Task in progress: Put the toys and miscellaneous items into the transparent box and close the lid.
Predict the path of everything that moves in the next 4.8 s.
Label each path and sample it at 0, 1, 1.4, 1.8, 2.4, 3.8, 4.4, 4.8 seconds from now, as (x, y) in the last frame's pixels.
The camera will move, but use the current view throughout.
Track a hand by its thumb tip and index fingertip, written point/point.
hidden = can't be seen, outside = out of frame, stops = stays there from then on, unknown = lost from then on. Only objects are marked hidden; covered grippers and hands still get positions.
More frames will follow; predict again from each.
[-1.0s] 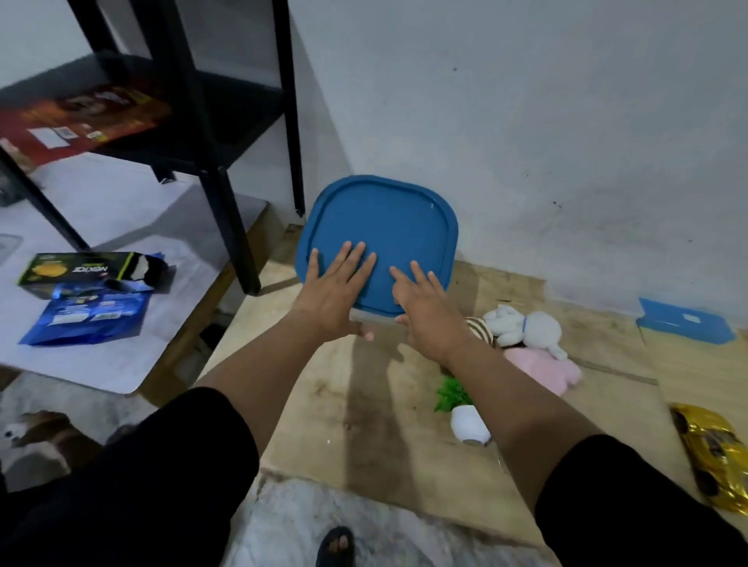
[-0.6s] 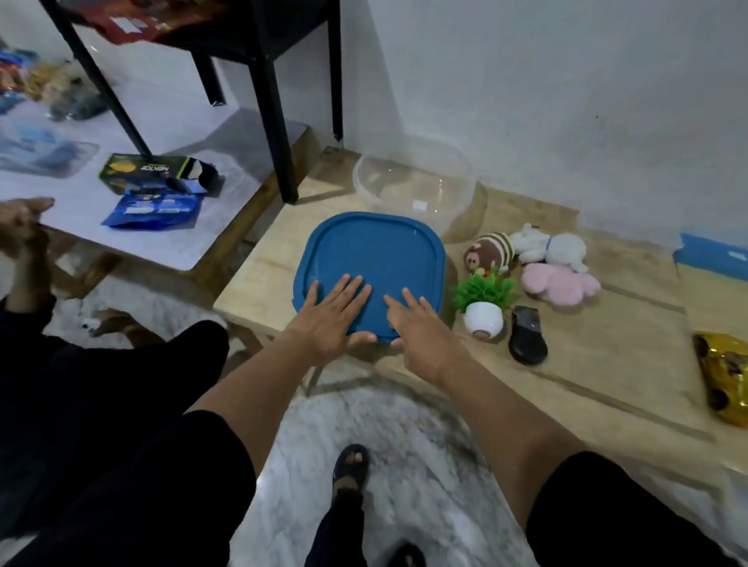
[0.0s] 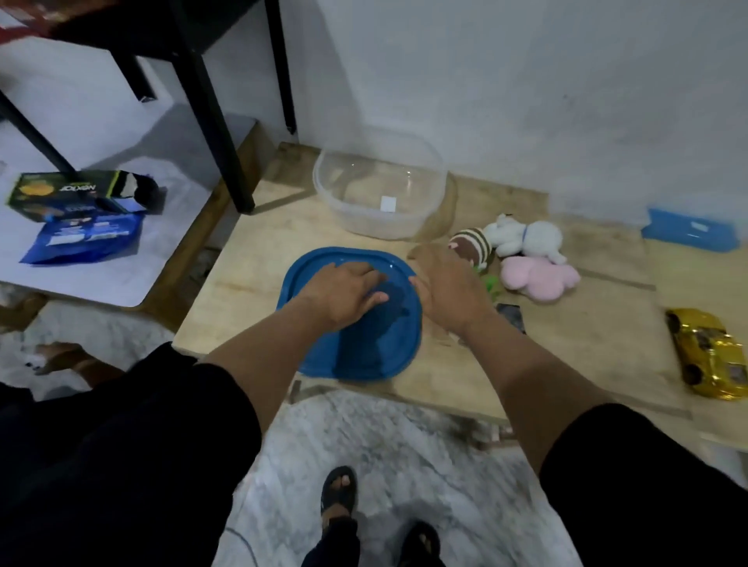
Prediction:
brown striped bee plush: (469, 248) (480, 217) (396, 138) (364, 164) hidden (343, 178) stops
white plush toy: (526, 238) (520, 206) (432, 130) (393, 158) (408, 168) stops
pink plush toy: (539, 278) (535, 239) (447, 163) (396, 189) (398, 202) stops
small artificial plant in white pot: (492, 286) (492, 286) (492, 286) (492, 286) (492, 286) (466, 259) (361, 144) (378, 139)
black folded sock: (511, 317) (511, 317) (511, 317) hidden hidden (504, 270) (380, 175) (367, 198)
left hand: (385, 291)/(383, 272) (489, 213)/(483, 182) (401, 147)/(385, 103) (365, 165)/(360, 138) (381, 159)/(377, 127) (466, 293)/(476, 226) (361, 177)/(365, 117) (380, 153)/(384, 123)
right hand: (412, 277)/(412, 255) (523, 229)/(520, 192) (441, 151)/(443, 116) (394, 177)/(395, 145) (403, 164)/(397, 126) (499, 284)/(507, 230) (379, 182)/(388, 168) (382, 182)/(388, 184)

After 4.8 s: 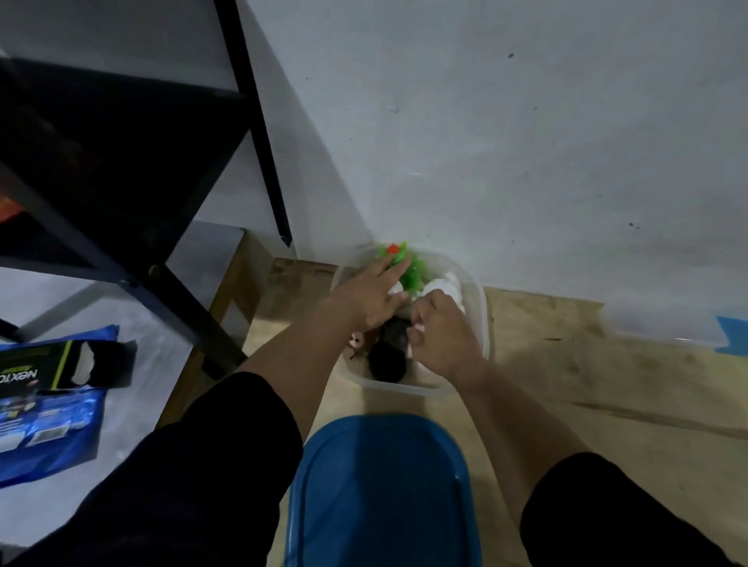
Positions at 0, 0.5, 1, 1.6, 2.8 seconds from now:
blue plastic lid: (383, 512) (383, 512) (383, 512) (396, 548) (410, 315)
small artificial plant in white pot: (400, 272) (403, 292) (403, 292) (403, 292) hidden
left hand: (404, 293)/(405, 251) (411, 313)/(401, 267) (384, 382)/(361, 327) (374, 559)/(321, 500) (388, 327)/(364, 281)
right hand: (411, 331)/(416, 328) (431, 320)/(439, 283) (437, 391)/(448, 337) outside/(465, 490) (428, 333)/(460, 292)

